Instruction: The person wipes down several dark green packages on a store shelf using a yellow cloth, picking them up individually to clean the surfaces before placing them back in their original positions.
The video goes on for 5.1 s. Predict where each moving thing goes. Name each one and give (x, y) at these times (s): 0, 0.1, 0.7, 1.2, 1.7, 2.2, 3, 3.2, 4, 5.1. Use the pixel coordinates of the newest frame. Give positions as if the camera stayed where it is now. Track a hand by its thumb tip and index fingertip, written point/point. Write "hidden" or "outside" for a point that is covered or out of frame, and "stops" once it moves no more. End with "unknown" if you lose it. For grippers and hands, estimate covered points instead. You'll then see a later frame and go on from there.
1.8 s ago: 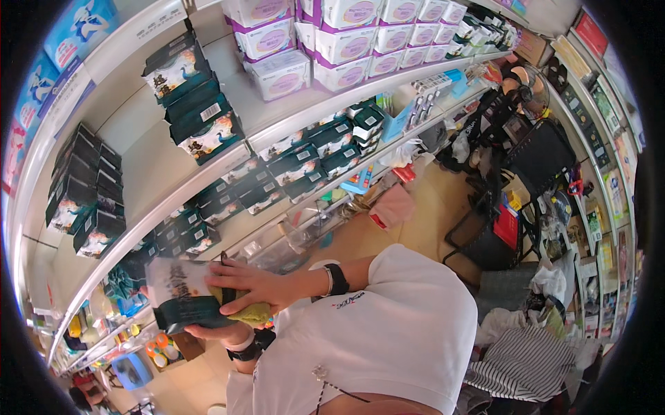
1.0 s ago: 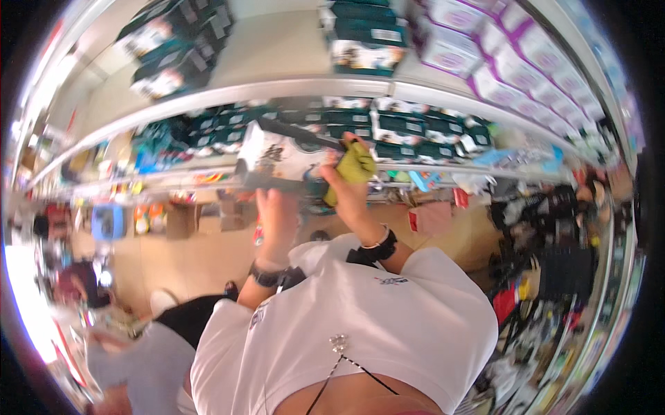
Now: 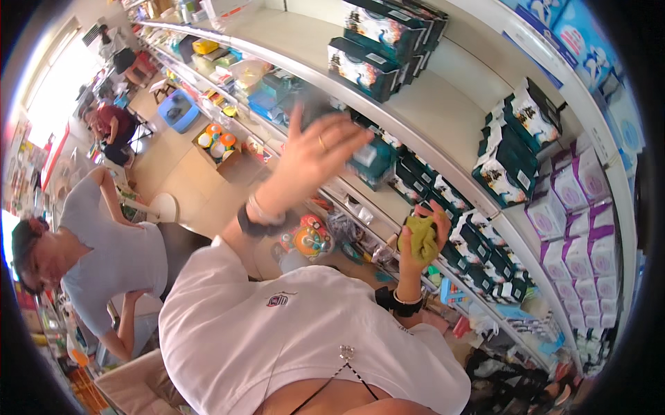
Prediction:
yellow cloth: (420, 239) (425, 239) (416, 252) (407, 249) (413, 261) (447, 277) (416, 224) (419, 223) (348, 268) (306, 244)
dark green peacock package: (353, 145) (348, 98) (378, 42) (376, 36) (371, 33) stops
dark green peacock package: hidden hidden hidden hidden (428, 223) (428, 223) (429, 217) (430, 216) (313, 251) (298, 285)
left hand: (349, 166)/(369, 133) (348, 120)/(363, 81) (375, 44)/(391, 13) (406, 62)/(343, 17) (395, 61)/(336, 13) (322, 195)/(320, 183) (308, 256)/(315, 252) (299, 259)/(303, 253) (293, 237)/(318, 242) (281, 265)/(305, 268)
right hand: (403, 227)/(433, 213) (410, 228)/(440, 214) (402, 239)/(424, 225) (396, 240)/(416, 223) (400, 250)/(420, 236) (436, 267)/(455, 259) (425, 229)/(433, 211) (426, 230)/(432, 216) (333, 258)/(348, 244) (292, 257)/(302, 225)

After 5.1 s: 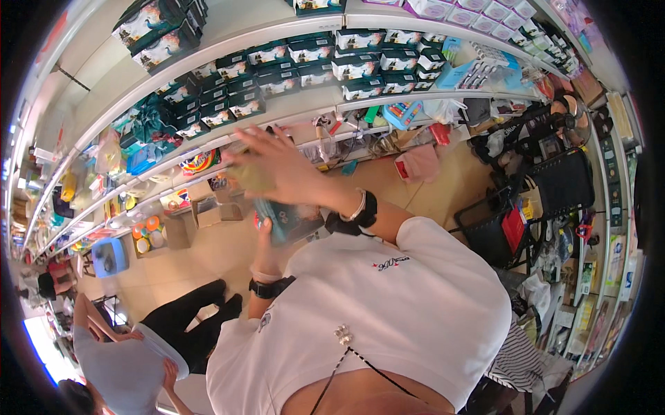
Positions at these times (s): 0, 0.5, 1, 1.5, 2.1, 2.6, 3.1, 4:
yellow cloth: (249, 174) (261, 181) (276, 162) (269, 108) (322, 102) (332, 103) (327, 115) (278, 99)
dark green peacock package: (288, 216) (250, 200) (221, 195) (177, 142) (134, 57) (152, 38) hidden hidden
dark green peacock package: hidden hidden hidden hidden hidden hidden (309, 67) (280, 79)
left hand: (261, 219)/(280, 204) (245, 225)/(257, 201) (227, 233)/(182, 200) (170, 164)/(143, 144) (122, 59)/(112, 55) (149, 47)/(137, 35) (131, 52)/(115, 40) (241, 219)/(220, 215)
right hand: (254, 196)/(230, 165) (260, 197)/(244, 163) (265, 170)/(255, 155) (259, 126)/(250, 99) (312, 102)/(311, 86) (320, 104)/(320, 91) (316, 120)/(320, 109) (288, 93)/(283, 81)

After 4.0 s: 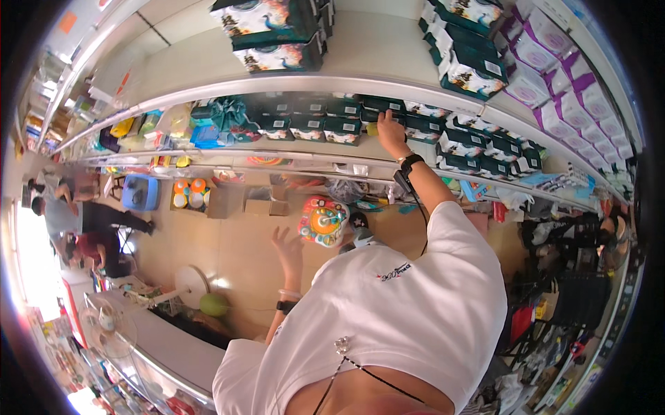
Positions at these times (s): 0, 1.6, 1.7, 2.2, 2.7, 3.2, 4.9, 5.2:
yellow cloth: (372, 129) (327, 288) (326, 290) (325, 301) (358, 246) (343, 265) (303, 225) (328, 200)
dark green peacock package: (382, 112) (336, 254) (331, 256) (321, 259) (324, 260) (316, 267) (252, 252) (275, 185)
left hand: (296, 239)/(277, 226) (311, 254)/(337, 241) (312, 256)/(337, 241) (315, 276)/(314, 247) (308, 253)/(322, 238) (300, 245)/(305, 238) (235, 272)/(230, 256) (263, 198)/(244, 185)
right hand: (384, 127)/(384, 112) (327, 298)/(306, 274) (327, 299)/(305, 276) (327, 311)/(303, 292) (358, 232)/(339, 230) (331, 275)/(334, 239) (294, 244)/(278, 218) (318, 193)/(307, 182)

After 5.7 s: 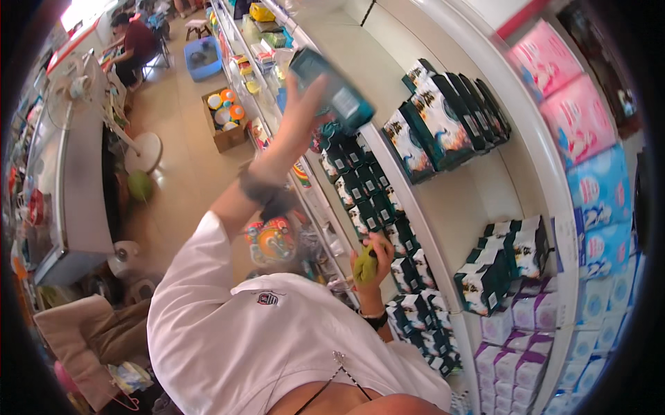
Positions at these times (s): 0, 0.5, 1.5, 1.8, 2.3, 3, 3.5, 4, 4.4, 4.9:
yellow cloth: (365, 266) (352, 294) (326, 291) (307, 291) (341, 261) (350, 177) (367, 173) (272, 228) (221, 242) (237, 224)
dark green peacock package: (332, 89) (410, 86) (406, 81) stops
dark green peacock package: (348, 191) (348, 191) (348, 191) (348, 191) (348, 191) (352, 187) (359, 182) (236, 253) (229, 273) (257, 267)
left hand: (324, 81)/(313, 73) (416, 79)/(397, 68) (331, 93)/(332, 78) (262, 238)/(264, 233) (223, 237)/(228, 229) (181, 278)/(181, 270) (214, 266)/(212, 257) (216, 264)/(236, 236) (201, 272)/(219, 239) (240, 253)/(246, 228)
right hand: (352, 251)/(373, 241) (346, 285)/(361, 271) (324, 288)/(337, 275) (306, 291)/(317, 275) (337, 264)/(351, 252) (356, 185)/(362, 175) (364, 183)/(375, 169) (259, 249)/(255, 220) (223, 252)/(220, 193) (237, 248)/(216, 217)

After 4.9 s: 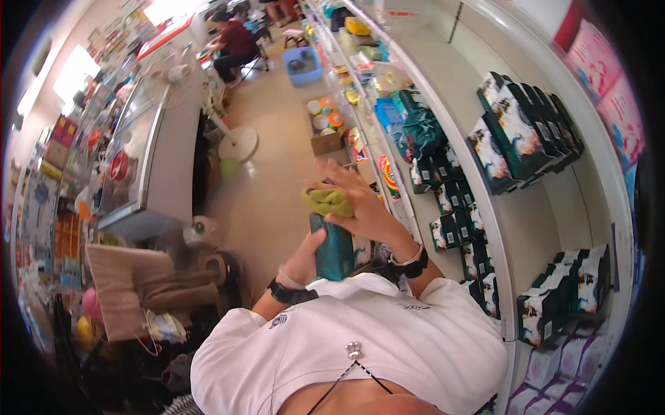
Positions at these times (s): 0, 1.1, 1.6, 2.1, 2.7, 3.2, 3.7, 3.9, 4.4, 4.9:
yellow cloth: (327, 201) (411, 218) (413, 241) (419, 295) (440, 380) (429, 379) (437, 369) (431, 361) (429, 345) (422, 341)
dark green peacock package: (336, 247) (376, 196) (380, 223) (404, 256) (517, 308) (577, 302) (570, 307) (571, 307) (575, 307) (580, 307)
left hand: (323, 231)/(333, 214) (343, 183)/(360, 153) (372, 220)/(371, 196) (386, 250)/(394, 222) (505, 309)/(538, 261) (578, 295)/(597, 267) (583, 291)/(602, 272) (573, 290)/(594, 275) (429, 248)/(436, 212) (436, 237)/(437, 207)
right hand: (322, 223)/(309, 191) (408, 211)/(404, 190) (400, 238)/(415, 222) (402, 287)/(432, 278) (440, 371)/(458, 370) (434, 372)/(445, 371) (437, 362)/(449, 359) (429, 354)/(443, 348) (426, 340)/(438, 334) (420, 341)/(436, 332)

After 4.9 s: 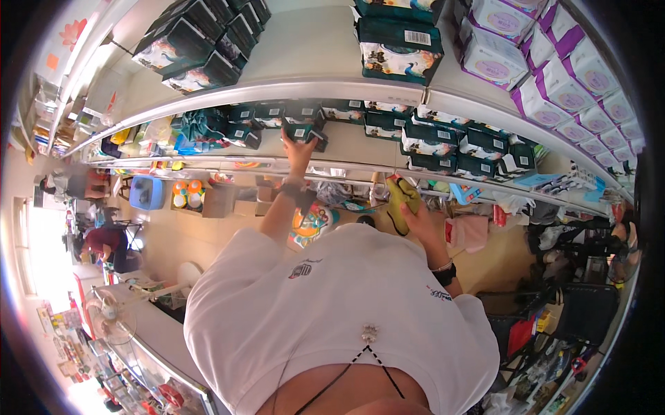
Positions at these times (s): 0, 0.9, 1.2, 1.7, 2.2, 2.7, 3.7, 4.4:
yellow cloth: (401, 202) (268, 249) (266, 259) (297, 234) (363, 238) (450, 189) (456, 199) (390, 233)
dark green peacock package: (304, 135) (246, 217) (250, 229) (244, 240) (323, 225) (386, 129) (405, 5) (403, 22)
left hand: (315, 141)/(286, 128) (256, 232)/(238, 184) (275, 253)/(225, 203) (275, 255)/(215, 217) (297, 220)/(289, 185) (369, 145)/(332, 77) (388, 12)/outside (367, 245)/(375, 219)
right hand: (398, 204)/(399, 182) (270, 272)/(248, 225) (263, 280)/(252, 228) (286, 233)/(289, 199) (362, 220)/(359, 202) (457, 177)/(464, 160) (459, 188)/(466, 173) (392, 224)/(395, 210)

